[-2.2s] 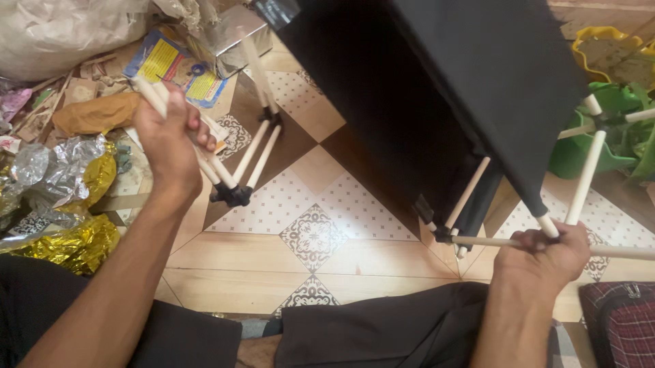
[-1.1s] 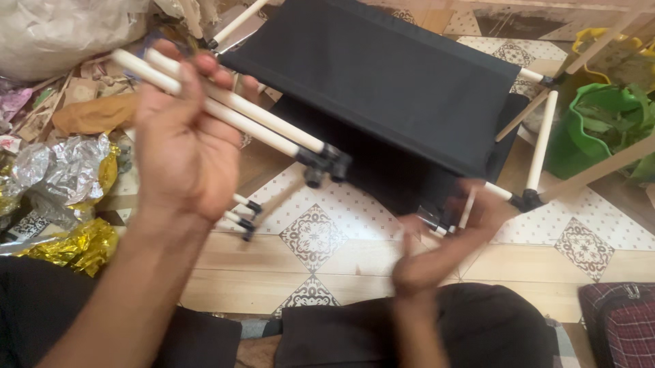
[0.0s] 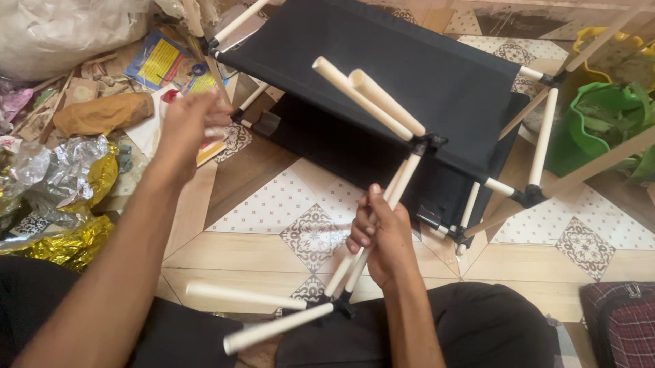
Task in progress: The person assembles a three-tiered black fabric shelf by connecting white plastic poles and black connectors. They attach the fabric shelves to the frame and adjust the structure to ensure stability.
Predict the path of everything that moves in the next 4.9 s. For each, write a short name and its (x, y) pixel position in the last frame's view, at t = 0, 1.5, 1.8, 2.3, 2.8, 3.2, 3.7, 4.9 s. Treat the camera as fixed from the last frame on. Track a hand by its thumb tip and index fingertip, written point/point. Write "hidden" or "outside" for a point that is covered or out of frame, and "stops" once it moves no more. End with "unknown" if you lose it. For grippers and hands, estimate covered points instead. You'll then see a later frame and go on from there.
black fabric shelf rack with white poles: (379, 107) (342, 121) (362, 82) stops
U-shaped white pole frame with black connectors: (370, 220) (369, 220) (341, 207) (338, 217) (205, 99) (217, 63) outside outside
U-shaped white pole frame with black connectors: (381, 223) (379, 217) (354, 202) (347, 213) (365, 182) (239, 172) (267, 127) (299, 210)
left hand: (212, 92)/(220, 103) (151, 120)/(107, 121) (284, 176)/(297, 180) (342, 203)/(333, 217) (200, 35)/(219, 62) (224, 15)/(225, 28) outside outside
right hand: (378, 185)/(365, 205) (383, 168)/(363, 186) (365, 150)/(347, 168) (360, 169)/(342, 197) (358, 122)/(349, 166) (213, 126)/(188, 151) (251, 81)/(232, 98) (292, 172)/(274, 190)

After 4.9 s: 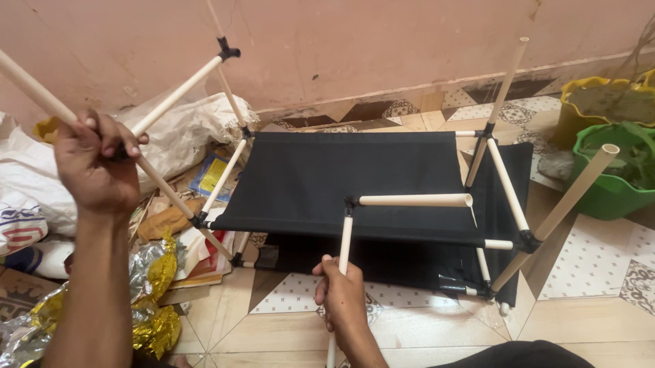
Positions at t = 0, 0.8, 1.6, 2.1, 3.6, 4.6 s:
left hand: (70, 127)/(99, 139) (86, 128)/(108, 141) (76, 129)/(103, 143) (84, 148)/(118, 154) (95, 151)/(128, 162) (90, 153)/(120, 145)

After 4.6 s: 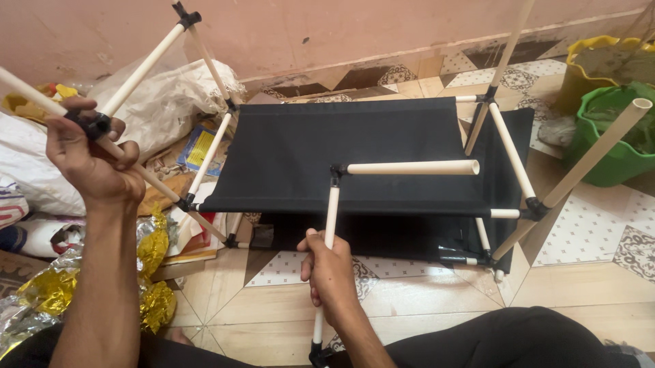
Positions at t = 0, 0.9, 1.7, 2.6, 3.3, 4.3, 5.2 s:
U-shaped white pole frame with black connectors: (326, 264) (327, 264) (326, 264) (325, 266) (328, 264) (352, 251) (355, 253)
left hand: (50, 121)/(85, 112) (60, 126)/(105, 128) (58, 134)/(103, 141) (57, 135)/(104, 147) (63, 130)/(110, 142) (196, 29)/(198, 46) (177, 15)/(189, 22)
right hand: (313, 232)/(301, 251) (315, 234)/(302, 252) (314, 233)/(302, 252) (313, 233)/(300, 252) (316, 231)/(302, 251) (335, 219)/(326, 239) (340, 220)/(333, 239)

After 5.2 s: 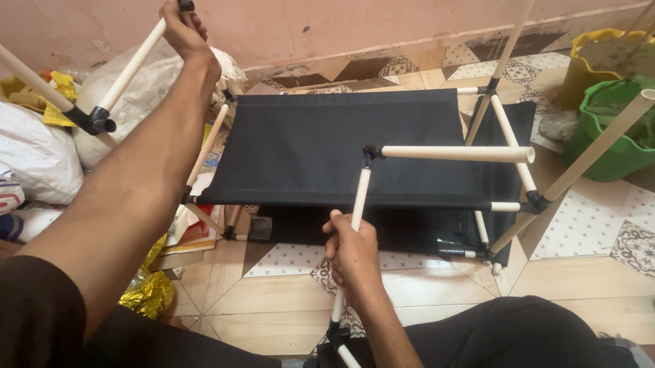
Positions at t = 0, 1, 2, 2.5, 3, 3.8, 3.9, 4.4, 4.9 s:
left hand: (169, 1)/(182, 9) (189, 13)/(190, 13) outside/(195, 13) outside/(192, 10) outside/(195, 13) (183, 1)/(192, 17) (184, 3)/(193, 18) outside/(193, 14) (174, 4)/(192, 18)

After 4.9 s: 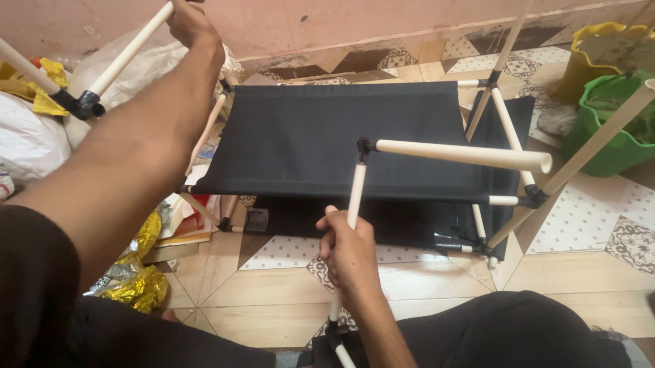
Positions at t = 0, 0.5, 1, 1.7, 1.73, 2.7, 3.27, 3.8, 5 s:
black fabric shelf rack with white poles: (343, 147) (343, 147) (343, 147) (343, 147) (343, 147) (343, 147) (335, 147) (324, 132) (328, 134)
U-shaped white pole frame with black connectors: (131, 49) (132, 48) (129, 47) (125, 54) (125, 54) (125, 54) (126, 53) (102, 47) (113, 44)
U-shaped white pole frame with black connectors: (348, 242) (343, 242) (350, 241) (310, 251) (309, 249) (559, 72) (572, 27) outside outside
left hand: outside/(188, 7) outside/(192, 2) outside/(186, 2) (314, 194)/(325, 200) (309, 187)/(318, 195) (87, 151)/(28, 139) (135, 148)/(135, 147) (127, 152)/(121, 143) (122, 152)/(65, 146)
right hand: (332, 209)/(322, 229) (327, 209)/(319, 229) (333, 207)/(326, 228) (302, 227)/(299, 232) (300, 226)/(297, 231) (588, 155)/(556, 186) (648, 79)/(605, 111) outside outside

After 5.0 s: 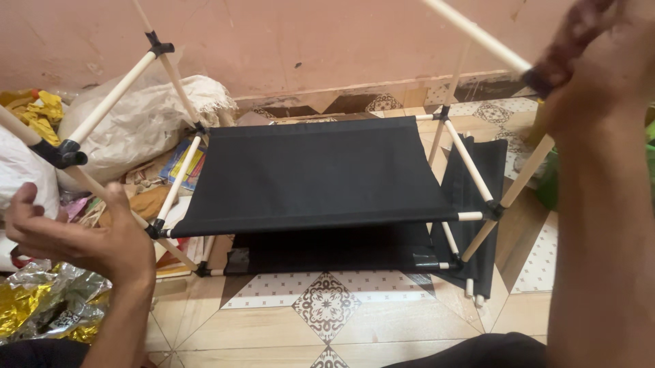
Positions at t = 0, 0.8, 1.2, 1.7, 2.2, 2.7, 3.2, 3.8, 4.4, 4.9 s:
U-shaped white pole frame with black connectors: (113, 98) (113, 98) (113, 98) (113, 98) (113, 98) (113, 98) (131, 101) stops
U-shaped white pole frame with black connectors: (473, 31) (332, 255) (343, 255) (297, 144) (547, 43) (515, 39) (511, 37) (511, 51) stops
left hand: (116, 192)/(60, 186) (199, 281)/(311, 223) (242, 323)/(289, 310) (315, 289)/(313, 214) (45, 173)/(7, 166) (134, 183)/(140, 182) (140, 184)/(144, 184) stops
right hand: (620, 5)/(598, 58) (415, 106)/(394, 141) (417, 153)/(407, 163) (322, 192)/(312, 184) (637, 90)/(583, 111) (592, 54)/(571, 69) (594, 31)/(565, 68) (599, 53)/(567, 86) (604, 57)/(566, 93) (600, 62)/(569, 98)

